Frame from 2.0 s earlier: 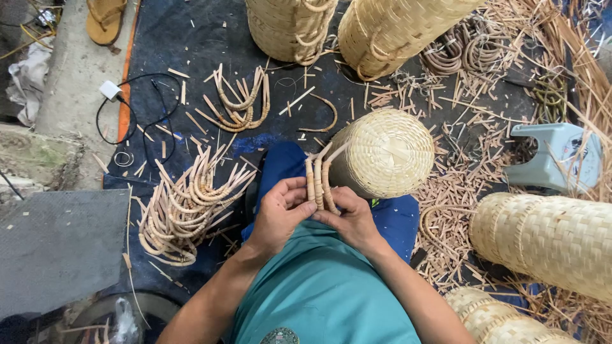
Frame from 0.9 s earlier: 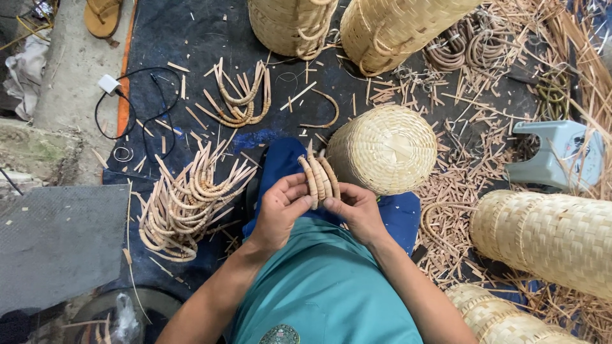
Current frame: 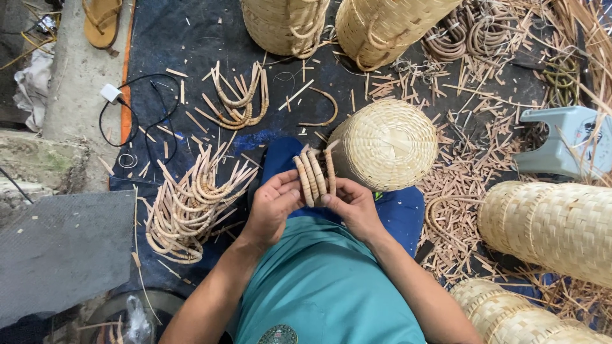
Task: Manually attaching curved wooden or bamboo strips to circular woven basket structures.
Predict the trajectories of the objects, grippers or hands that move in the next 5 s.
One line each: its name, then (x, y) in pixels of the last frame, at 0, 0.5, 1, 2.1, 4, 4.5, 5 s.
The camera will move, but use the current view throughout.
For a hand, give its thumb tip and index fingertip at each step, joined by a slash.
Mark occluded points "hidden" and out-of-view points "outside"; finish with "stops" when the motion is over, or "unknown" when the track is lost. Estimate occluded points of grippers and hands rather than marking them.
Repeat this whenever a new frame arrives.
bunch of curved rattan handles: (315, 175) (312, 175) (312, 173) (288, 175) hidden hidden hidden
pair of curved rattan handles: hidden hidden hidden (346, 166) (462, 159) hidden hidden
left hand: (297, 188)/(301, 171) (295, 184)/(297, 170) (309, 193)/(304, 175) (292, 208)/(283, 182) unknown
right hand: (326, 197)/(321, 186) (323, 196)/(319, 183) (316, 206)/(315, 189) (334, 191)/(339, 174) (447, 179)/(445, 175) (454, 143)/(453, 141) unknown

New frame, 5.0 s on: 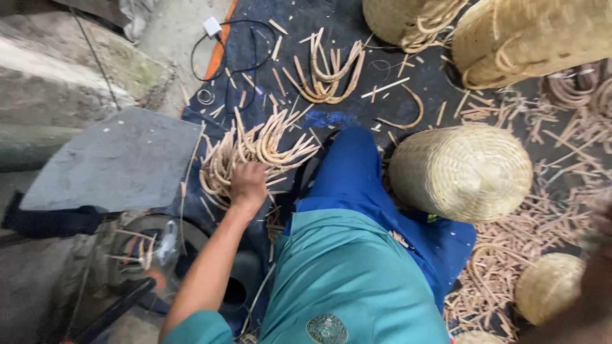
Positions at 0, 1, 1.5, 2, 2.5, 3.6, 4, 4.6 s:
bunch of curved rattan handles: hidden (385, 176) (396, 187) (389, 189) (388, 190) (361, 163) (296, 156) (310, 160)
small bunch of curved rattan handles: hidden hidden hidden hidden hidden (515, 175) (568, 223) (531, 220)
left hand: (260, 173)/(263, 166) (376, 193)/(376, 185) (383, 212)/(391, 199) (374, 209)/(388, 197) (372, 212)/(386, 198) (358, 187)/(368, 170) (298, 168)/(303, 156) (310, 176)/(313, 163)

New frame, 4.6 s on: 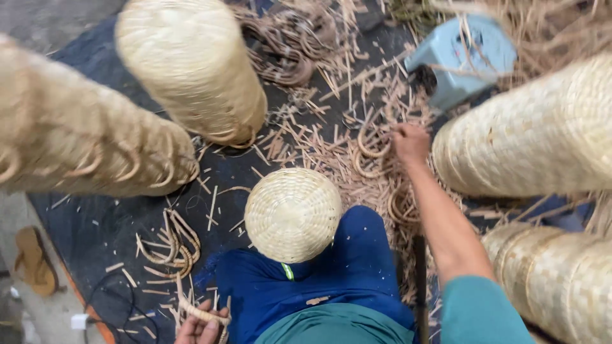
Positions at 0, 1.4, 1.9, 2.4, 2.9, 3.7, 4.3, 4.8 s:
bunch of curved rattan handles: (199, 312) (223, 327) (205, 327) (207, 336) (228, 334) outside (209, 343) outside
small bunch of curved rattan handles: (371, 139) hidden (316, 193) stops
cluster of U-shaped rattan handles: hidden hidden hidden hidden hidden (174, 333) (203, 337) outside
left hand: (211, 322)/(206, 307) outside/(189, 342) outside outside/(209, 334) outside/(200, 341) outside outside outside
right hand: (390, 133)/(392, 132) outside/(236, 335) outside/(213, 335) outside/(221, 337) outside/(235, 340) outside outside outside

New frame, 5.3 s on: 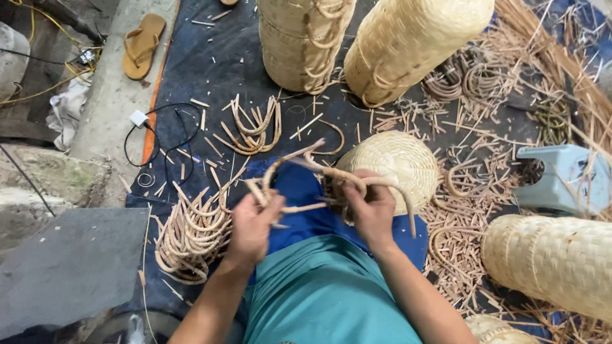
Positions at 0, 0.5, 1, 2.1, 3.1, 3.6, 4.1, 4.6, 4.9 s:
bunch of curved rattan handles: (363, 182) (375, 184) (329, 187) (349, 183) (345, 189) (364, 205) (347, 209) (343, 190) (336, 197)
cluster of U-shaped rattan handles: (268, 183) (285, 180) (308, 187) (287, 185) (307, 181) (229, 116) (226, 106) (235, 119) (235, 119)
left hand: (279, 198)/(280, 195) (300, 190)/(296, 181) (323, 207)/(326, 192) (311, 203)/(307, 193) (321, 205)/(321, 197) (237, 135)/(235, 132) (234, 125)/(237, 123) (257, 174)/(258, 170) (321, 211)/(324, 196)
right hand: (347, 189)/(352, 178) (359, 192)/(355, 189) (333, 213)/(330, 197) (338, 209)/(339, 200) (334, 217)/(335, 205) (353, 226)/(356, 212) (337, 237)/(339, 224) (334, 222)/(337, 212) (329, 226)/(329, 214)

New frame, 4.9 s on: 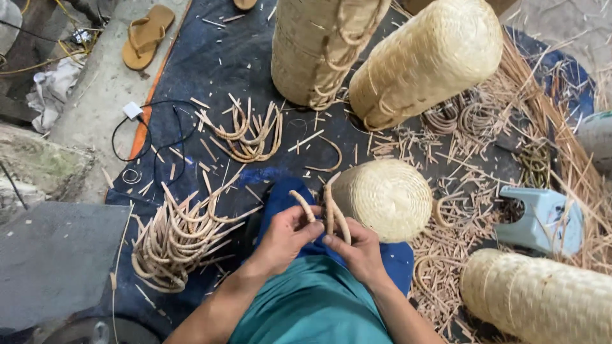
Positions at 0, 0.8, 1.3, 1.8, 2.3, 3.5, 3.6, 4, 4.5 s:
bunch of curved rattan handles: (334, 212) (324, 207) (332, 207) (326, 209) (327, 209) (334, 203) (333, 203) (329, 196) (314, 201)
left hand: (318, 225)/(321, 210) (322, 232)/(328, 221) (321, 231)/(323, 222) (320, 234)/(323, 228) (325, 233)/(326, 229) (236, 123)/(237, 120) (236, 119)/(238, 115) (219, 134)/(216, 126) (162, 223)/(159, 221)
right hand: (325, 241)/(325, 229) (323, 246)/(323, 229) (323, 243)/(325, 233) (321, 248)/(321, 234) (326, 246)/(329, 227) (333, 236)/(337, 224) (331, 235)/(335, 223) (328, 228)/(332, 217) (314, 237)/(317, 226)

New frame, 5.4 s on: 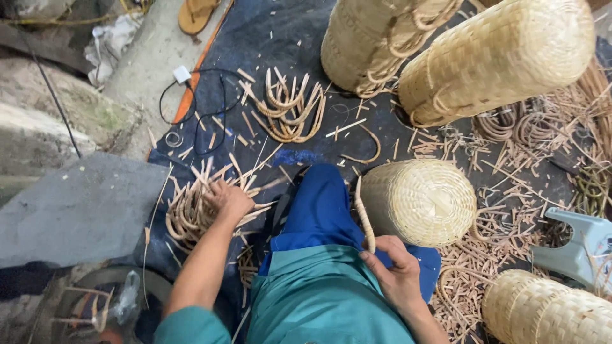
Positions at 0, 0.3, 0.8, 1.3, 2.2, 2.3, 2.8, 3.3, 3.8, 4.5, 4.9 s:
bunch of curved rattan handles: (364, 216) (370, 210) (380, 211) (367, 220) (376, 216) (376, 216) (379, 215) (367, 210) stops
left hand: (249, 202)/(235, 195) (261, 190)/(252, 188) (367, 234)/(372, 214) (352, 210)/(361, 209) (368, 244)/(379, 227) (368, 247)/(380, 230) (363, 241)/(367, 227) (363, 230)/(364, 221) (362, 232)/(364, 219) (363, 236)/(366, 221) (358, 235)/(360, 219)
right hand: (363, 254)/(367, 245) (363, 249)/(367, 239) (372, 241)/(375, 228) (362, 253)/(365, 240) (369, 245)/(371, 237) (370, 244)/(371, 234) (373, 242)/(375, 234) (366, 252)/(367, 233) stops

